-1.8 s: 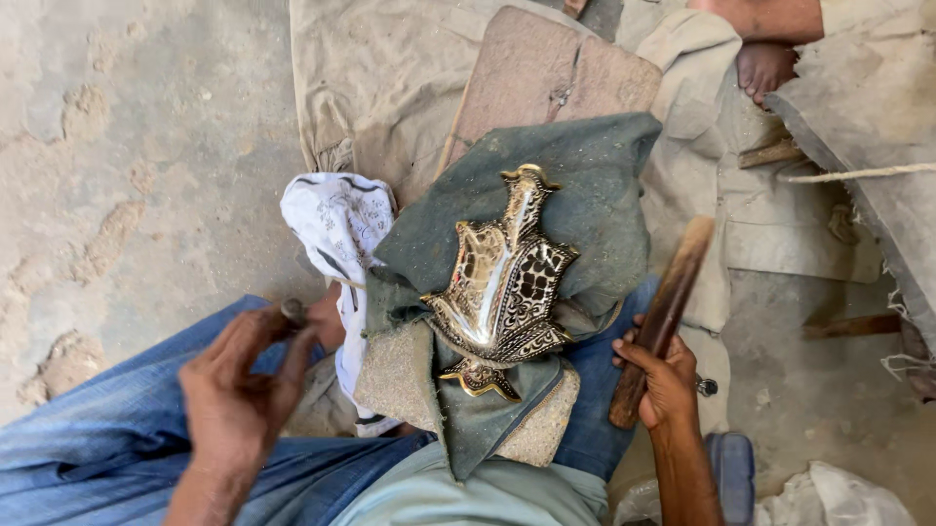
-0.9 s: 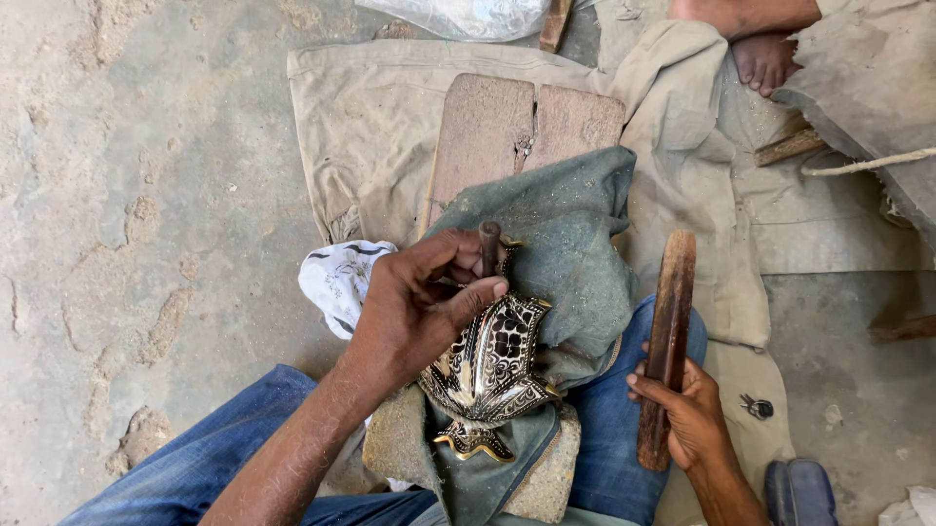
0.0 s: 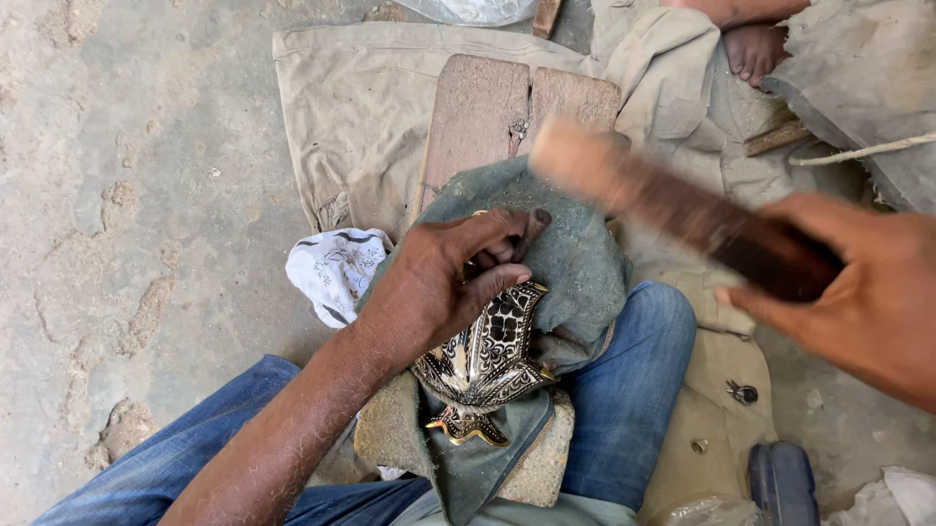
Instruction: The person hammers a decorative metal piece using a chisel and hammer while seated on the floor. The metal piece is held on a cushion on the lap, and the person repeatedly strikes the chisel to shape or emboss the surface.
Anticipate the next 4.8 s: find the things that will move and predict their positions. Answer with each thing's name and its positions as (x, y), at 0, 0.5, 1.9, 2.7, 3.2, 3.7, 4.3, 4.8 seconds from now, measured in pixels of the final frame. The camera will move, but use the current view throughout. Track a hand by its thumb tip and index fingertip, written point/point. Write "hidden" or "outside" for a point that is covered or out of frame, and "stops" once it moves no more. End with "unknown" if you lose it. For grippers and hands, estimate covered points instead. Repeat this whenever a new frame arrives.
small metal chisel: (528, 240) (503, 239) (493, 260) (485, 259) (507, 275) (485, 270) (467, 287) (461, 285)
wooden mallet stick: (687, 215) (780, 249) (576, 197) (811, 140) (767, 193) (803, 123) (687, 187) (668, 380)
left hand: (529, 276)/(534, 221) (511, 281)/(506, 222) (504, 295)/(487, 240) (497, 294)/(476, 239) (513, 307)/(514, 250) (498, 305)/(482, 252) (495, 311)/(469, 264) (483, 306)/(463, 273)
right hand: (731, 283)/(765, 248) (713, 328)/(731, 298) (717, 255)/(679, 207) (740, 248)/(756, 186) (770, 287)/(787, 224) (736, 247)/(753, 200) (766, 264)/(761, 216) (635, 400)/(646, 381)

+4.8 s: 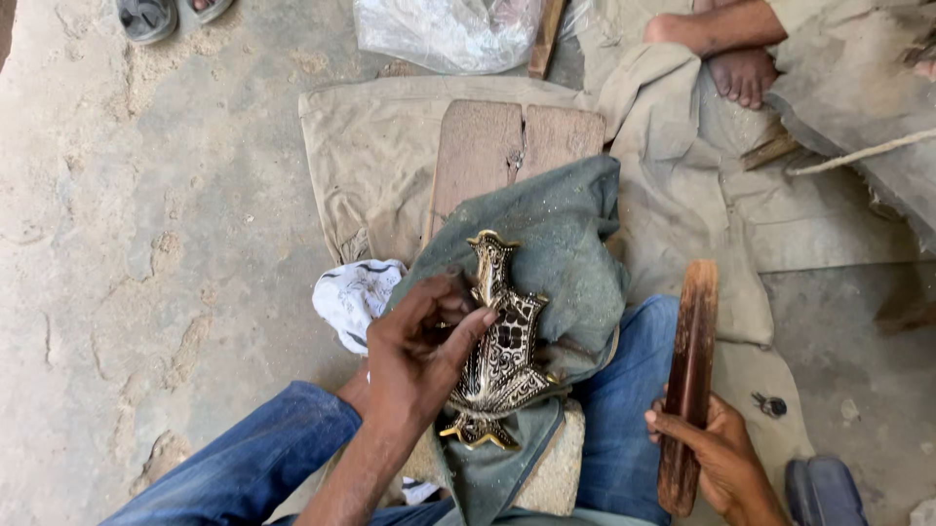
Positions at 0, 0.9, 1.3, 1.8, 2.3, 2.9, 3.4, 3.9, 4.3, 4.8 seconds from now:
small metal chisel: (467, 295) (567, 271) (570, 279) (572, 288) (578, 297) (576, 309) (577, 311) (577, 320) (581, 317) (586, 311)
wooden mallet stick: (687, 387) (810, 309) (727, 329) (785, 346) (814, 369) (831, 407) (850, 420) (791, 426) (816, 421) (847, 479)
left hand: (488, 314)/(468, 284) (560, 299)/(578, 254) (561, 308)/(589, 259) (559, 317)/(589, 270) (564, 328)/(606, 281) (562, 337)/(609, 295) (562, 337)/(612, 301) (564, 339)/(618, 304) (554, 341)/(608, 311) (566, 338)/(625, 307)
right hand: (655, 408)/(665, 389) (715, 406)/(732, 363) (726, 409)/(744, 364) (725, 419)/(748, 376) (726, 439)/(757, 413) (718, 445)/(742, 411) (717, 449)/(745, 431) (704, 458)/(729, 432) (696, 461)/(722, 450) (687, 449)/(716, 433)

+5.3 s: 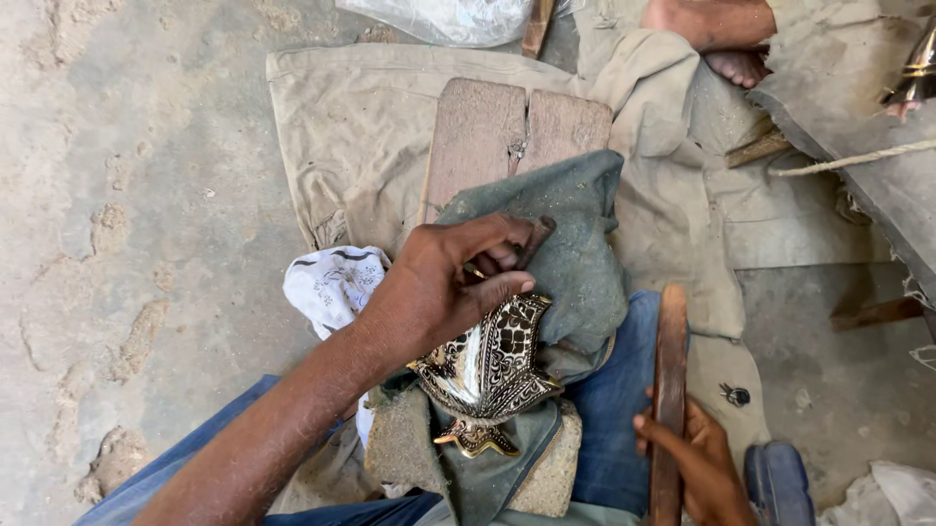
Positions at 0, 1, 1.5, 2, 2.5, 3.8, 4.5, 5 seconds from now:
small metal chisel: (531, 247) (536, 260) (511, 248) (528, 254) (538, 259) (547, 279) (550, 286) (555, 290)
wooden mallet stick: (668, 406) (725, 302) (693, 356) (843, 313) (735, 222) (700, 278) (761, 282) (815, 295)
left hand: (531, 289)/(538, 242) (537, 285)/(544, 257) (518, 290)/(511, 250) (532, 292)/(534, 244) (540, 293)/(548, 237) (541, 311)/(566, 259) (540, 315)/(571, 269) (542, 316)/(577, 271)
right hand: (639, 423)/(647, 397) (689, 364)/(707, 332) (653, 400)/(665, 374) (739, 343)/(776, 329) (737, 304)/(748, 265) (716, 338)/(724, 306) (698, 337)/(709, 312) (710, 344)/(725, 318)

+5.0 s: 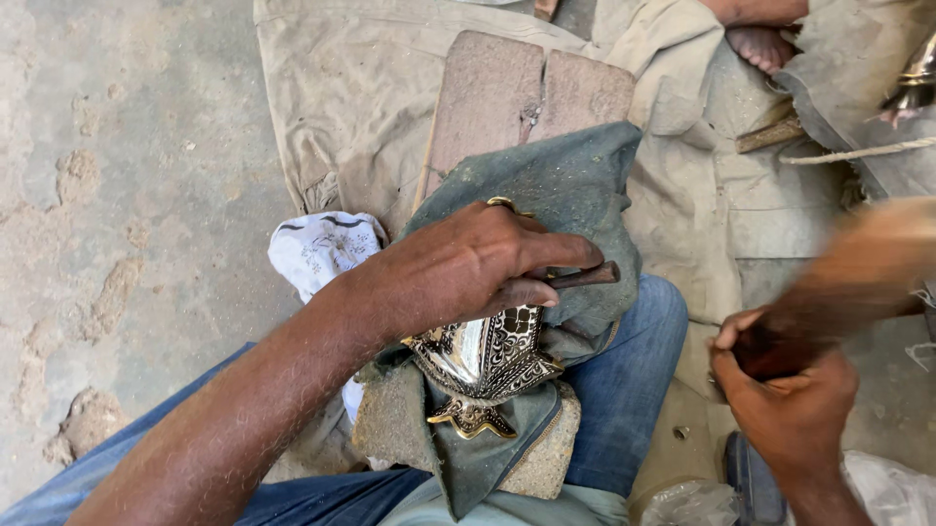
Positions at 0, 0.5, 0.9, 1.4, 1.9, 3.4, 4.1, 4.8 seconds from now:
small metal chisel: (573, 279) (594, 270) (594, 265) (601, 281) (588, 294) (600, 308) (600, 311) (594, 299)
wooden mallet stick: (831, 300) (800, 331) (737, 333) (769, 343) (739, 357) (709, 388) (796, 442) (733, 403)
left hand: (557, 306)/(599, 260) (580, 306)/(604, 256) (581, 300)/(605, 259) (579, 315)/(622, 268) (576, 323)/(622, 276) (577, 334)/(641, 294) (575, 331)/(636, 296) (574, 328)/(630, 291)
right hand: (716, 342)/(734, 317) (677, 367)/(702, 345) (661, 380)/(684, 354) (678, 385)/(705, 359) (669, 391)/(690, 373) (660, 410)/(681, 397) (685, 402)/(698, 405) (631, 435)/(659, 400)

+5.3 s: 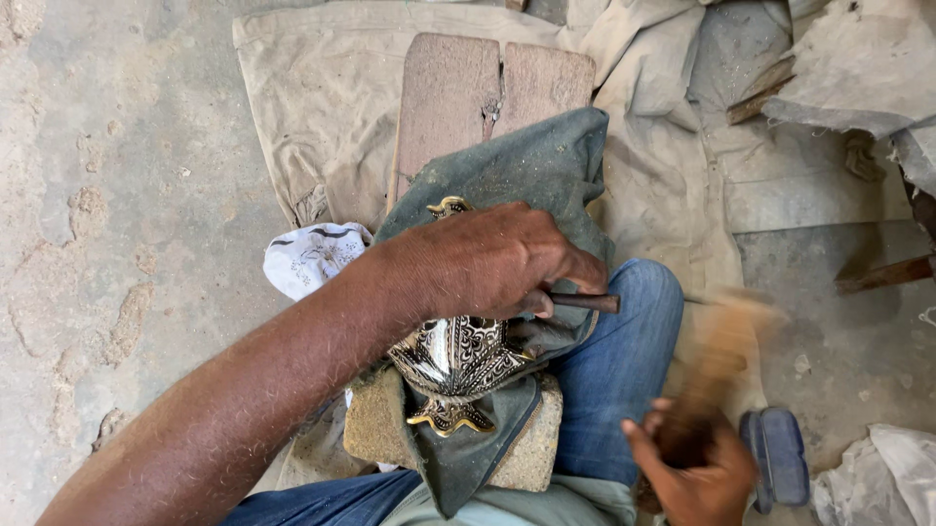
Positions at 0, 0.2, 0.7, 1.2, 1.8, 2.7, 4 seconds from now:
small metal chisel: (573, 300) (574, 304) (567, 277) (565, 277) (553, 266) (396, 212) (528, 208)
wooden mallet stick: (702, 394) (652, 382) (761, 364) (799, 370) (800, 321) (674, 343) (802, 184)
left hand: (556, 326)/(613, 293) (552, 319)/(613, 287) (546, 305)/(600, 260) (544, 304)/(588, 265) (537, 296)/(582, 249) (426, 248)/(414, 213) (518, 242)/(535, 180)
right hand: (642, 427)/(669, 416) (620, 428)/(637, 414) (644, 401)/(671, 375) (677, 367)/(707, 349) (671, 358)/(701, 330) (637, 394)/(647, 360) (709, 267)/(727, 223)

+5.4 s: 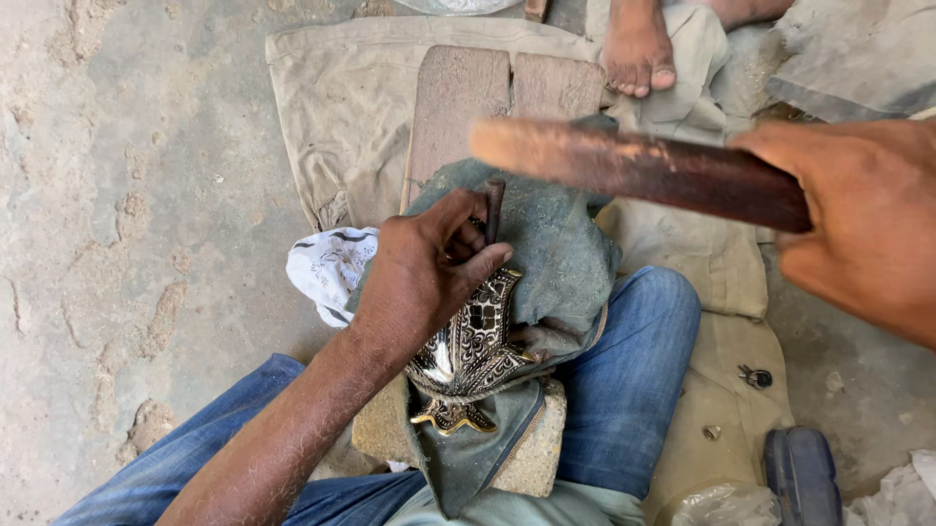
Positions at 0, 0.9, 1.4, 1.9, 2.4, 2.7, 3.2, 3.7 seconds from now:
small metal chisel: (493, 216) (497, 214) (501, 222) (429, 189) (469, 208) (494, 220) (521, 232) (526, 228)
wooden mallet stick: (651, 171) (643, 189) (658, 207) (695, 217) (690, 292) (688, 332) (858, 211) (773, 162)
left hand: (504, 256)/(483, 227) (505, 254)/(495, 211) (505, 258)/(499, 210) (464, 227)/(441, 181) outside (502, 261)/(495, 211) (522, 269)/(504, 237) (526, 264)/(514, 227)
right hand: (785, 224)/(738, 160) (761, 252)/(739, 183) (757, 260)/(753, 195) (714, 310)/(734, 263) unknown

